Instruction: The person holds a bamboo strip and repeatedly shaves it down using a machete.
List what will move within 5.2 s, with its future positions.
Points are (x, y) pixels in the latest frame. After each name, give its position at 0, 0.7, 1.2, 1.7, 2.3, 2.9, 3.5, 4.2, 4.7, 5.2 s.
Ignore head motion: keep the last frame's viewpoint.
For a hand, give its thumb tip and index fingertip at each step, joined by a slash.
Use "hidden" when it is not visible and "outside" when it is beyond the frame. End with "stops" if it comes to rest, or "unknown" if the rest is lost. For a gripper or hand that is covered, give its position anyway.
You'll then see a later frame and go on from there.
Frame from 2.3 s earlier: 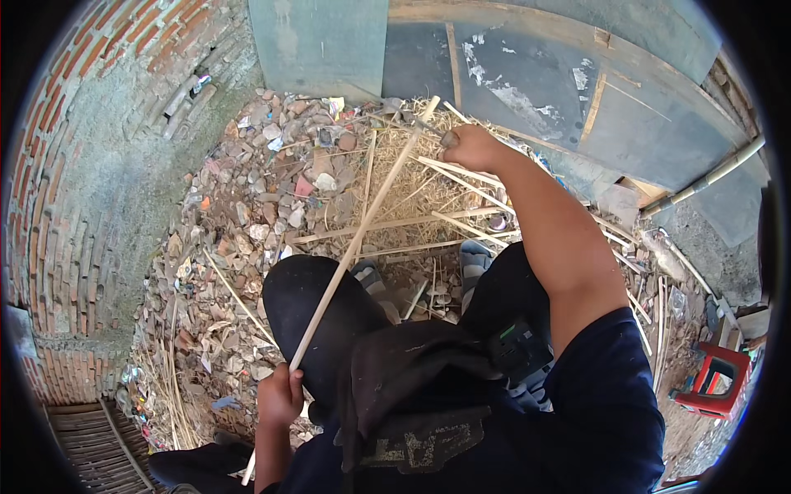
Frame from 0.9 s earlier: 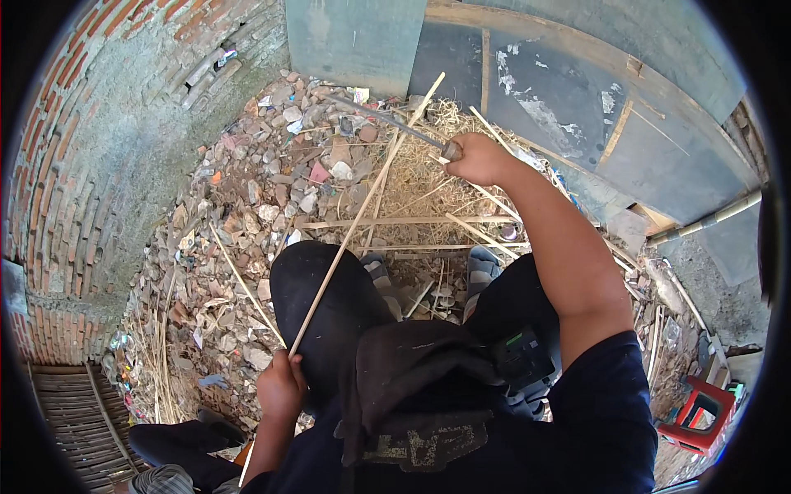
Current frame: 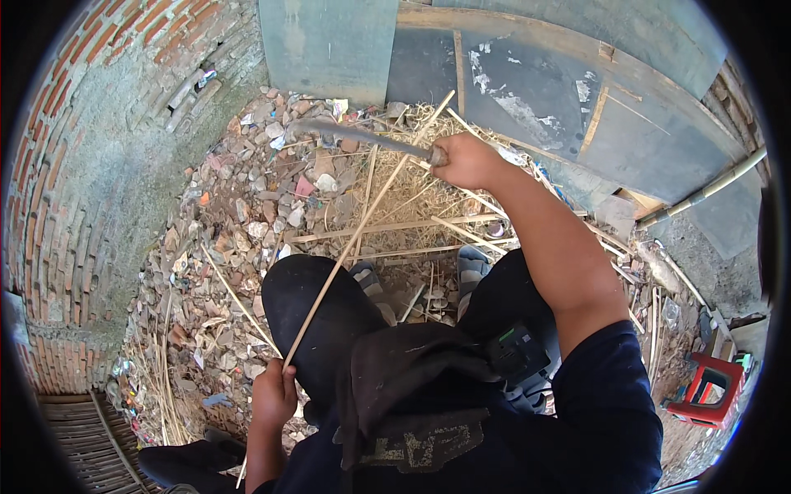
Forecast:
long thin bamboo strip: (346, 251) (344, 239) (343, 236) (341, 234) (341, 239) (343, 235) (335, 230) (327, 226) (324, 232) (330, 242)
machete with wooden handle: (374, 140) (401, 119) (420, 102) (423, 86) (425, 91) (478, 63) (347, 193) (353, 189) (364, 156) (386, 122)
left hand: (291, 366)/(286, 373) (289, 360)/(287, 371) (288, 359)/(285, 371) (286, 362)/(282, 372) (277, 375)/(274, 385) (277, 373)/(278, 382) (285, 369)/(287, 385) (281, 363)/(286, 371) (275, 361)/(282, 372) (273, 359)/(275, 366)
right hand: (440, 165)/(442, 161) (459, 149)/(458, 146) (469, 140)/(467, 134) (473, 134)/(471, 127) (482, 132)/(481, 123) (489, 125)/(499, 122) (434, 175)/(432, 169) (438, 182)/(432, 173) (439, 180)/(438, 171) (444, 169)/(447, 162)

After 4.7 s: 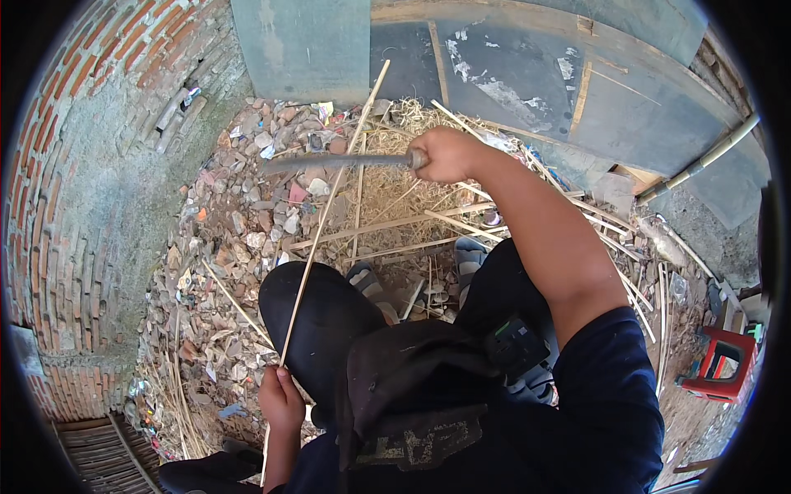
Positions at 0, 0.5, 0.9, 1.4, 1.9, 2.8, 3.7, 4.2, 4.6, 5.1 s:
long thin bamboo strip: (316, 238) (323, 247) (325, 248) (324, 251) (324, 251) (331, 248) (331, 244) (328, 244) (327, 246) (333, 217)
machete with wooden handle: (346, 161) (365, 124) (347, 189) (347, 170) (341, 199) (381, 131) (388, 116) (406, 101) (391, 104) (383, 109)
right hand: (423, 176)/(422, 167) (428, 165)/(430, 158) (420, 194)/(420, 184) (419, 186)/(418, 185) (412, 197)/(411, 187) (419, 166)/(424, 161) (430, 150)/(430, 150) (442, 145)/(446, 139) (440, 148)/(440, 142) (440, 148)/(434, 141)

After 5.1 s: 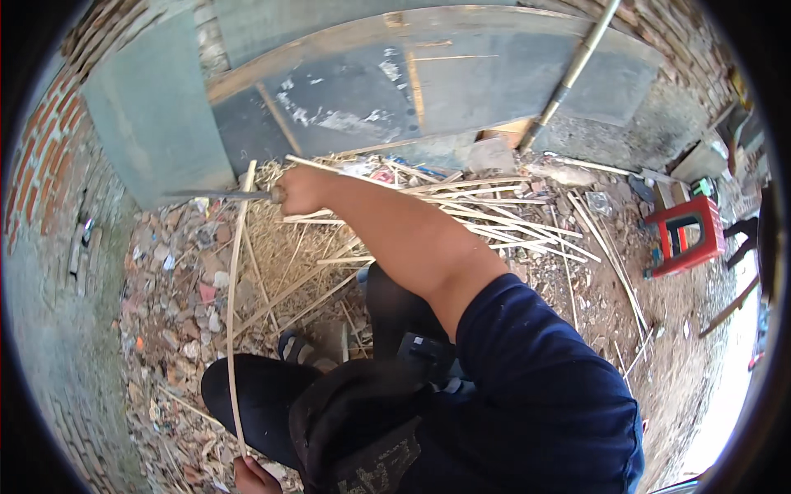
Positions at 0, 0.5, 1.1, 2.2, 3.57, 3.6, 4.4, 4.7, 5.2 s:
long thin bamboo strip: (231, 309) (238, 329) (241, 341) (240, 344) (242, 344) (243, 347) (248, 341) (241, 337) (251, 327)
machete with wooden handle: (227, 194) (226, 201) (221, 279) (214, 258) (238, 196) (235, 201) (240, 193) (255, 158) (238, 126)
left hand: (248, 455)/(254, 464) (245, 458)/(252, 467) (252, 464)/(257, 473) (250, 466)/(260, 479) (249, 466)/(257, 473) (248, 464)/(256, 472) (248, 466)/(251, 475) (250, 470)/(254, 477) (270, 465)/(273, 473)
right hand: (289, 206)/(284, 201) (285, 212)/(287, 201) (278, 241)/(279, 236) (279, 239)/(277, 235) (290, 212)/(287, 208) (293, 205)/(291, 202) (301, 193)/(300, 189) (307, 180)/(306, 171) (281, 170)/(291, 159)

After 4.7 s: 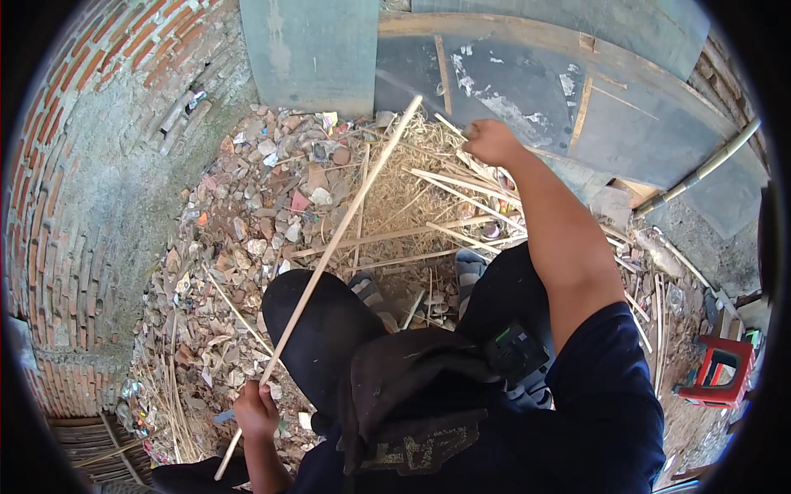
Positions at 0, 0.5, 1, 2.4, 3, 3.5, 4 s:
long thin bamboo strip: (326, 257) (344, 252) (335, 246) (336, 268) (346, 262) (347, 261) (338, 249)
machete with wooden handle: (423, 101) (425, 64) (371, 90) (340, 198) (399, 131) (404, 122) (429, 94)
left hand: (263, 384)/(260, 391) (287, 388)/(284, 396) (292, 386)/(297, 402) (285, 388)/(282, 400) (284, 382)/(280, 396) (283, 382)/(279, 396) (287, 385)/(287, 396)
right hand: (465, 145)/(466, 137) (452, 123)/(461, 119) (433, 137)/(438, 126) (416, 189)/(419, 183) (455, 147)/(455, 153) (464, 149)/(462, 146) (473, 142)/(473, 129)

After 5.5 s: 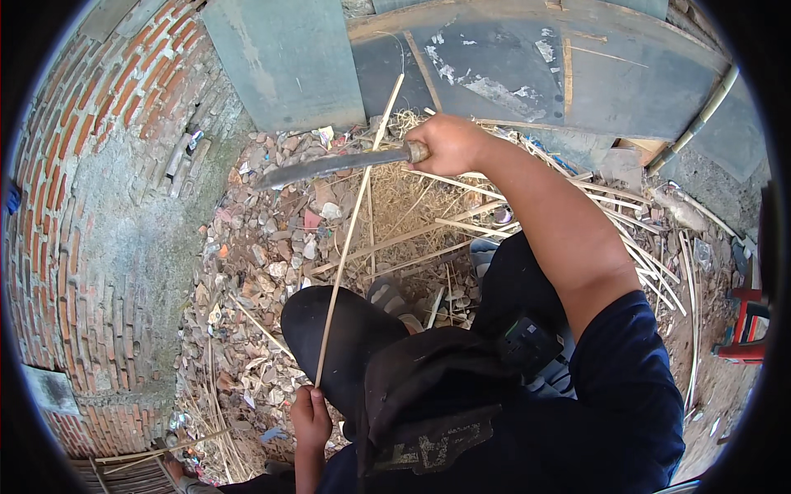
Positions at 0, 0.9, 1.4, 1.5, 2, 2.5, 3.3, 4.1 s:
long thin bamboo strip: (345, 251) (341, 259) (339, 260) (343, 264) (339, 264) (336, 265) (336, 260) (321, 248)
machete with wooden handle: (342, 162) (369, 130) (370, 121) (384, 110) (351, 152) (344, 192) (367, 124) (367, 93)
right hand: (412, 168)/(418, 152) (427, 148)/(427, 143) (427, 149)/(428, 146) (437, 143)/(439, 138) (421, 162)/(422, 155) (416, 181)/(414, 171) (427, 148)/(433, 135) (415, 138)/(427, 125)

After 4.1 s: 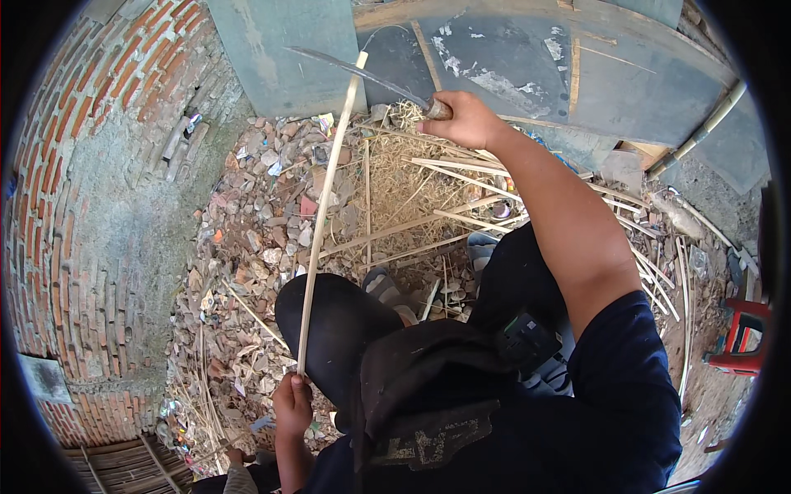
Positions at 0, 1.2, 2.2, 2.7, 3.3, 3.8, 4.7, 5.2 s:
long thin bamboo strip: (318, 235) (311, 239) (351, 254) (344, 262) (345, 256) (333, 250) (328, 250) (338, 260)
machete with wooden handle: (373, 79) (331, 149) (330, 214) (356, 141) (350, 139) (330, 166) (334, 170) (353, 138)
left hand: (295, 375)/(308, 385) (304, 380)/(312, 389) (313, 381)/(318, 396) stops
right hand: (420, 127)/(432, 115) (410, 165)/(410, 145) (404, 194)/(402, 183) (414, 173)/(412, 168) (413, 157)/(419, 158) (403, 171)/(404, 168) (405, 190)/(404, 186) (418, 163)/(418, 158)

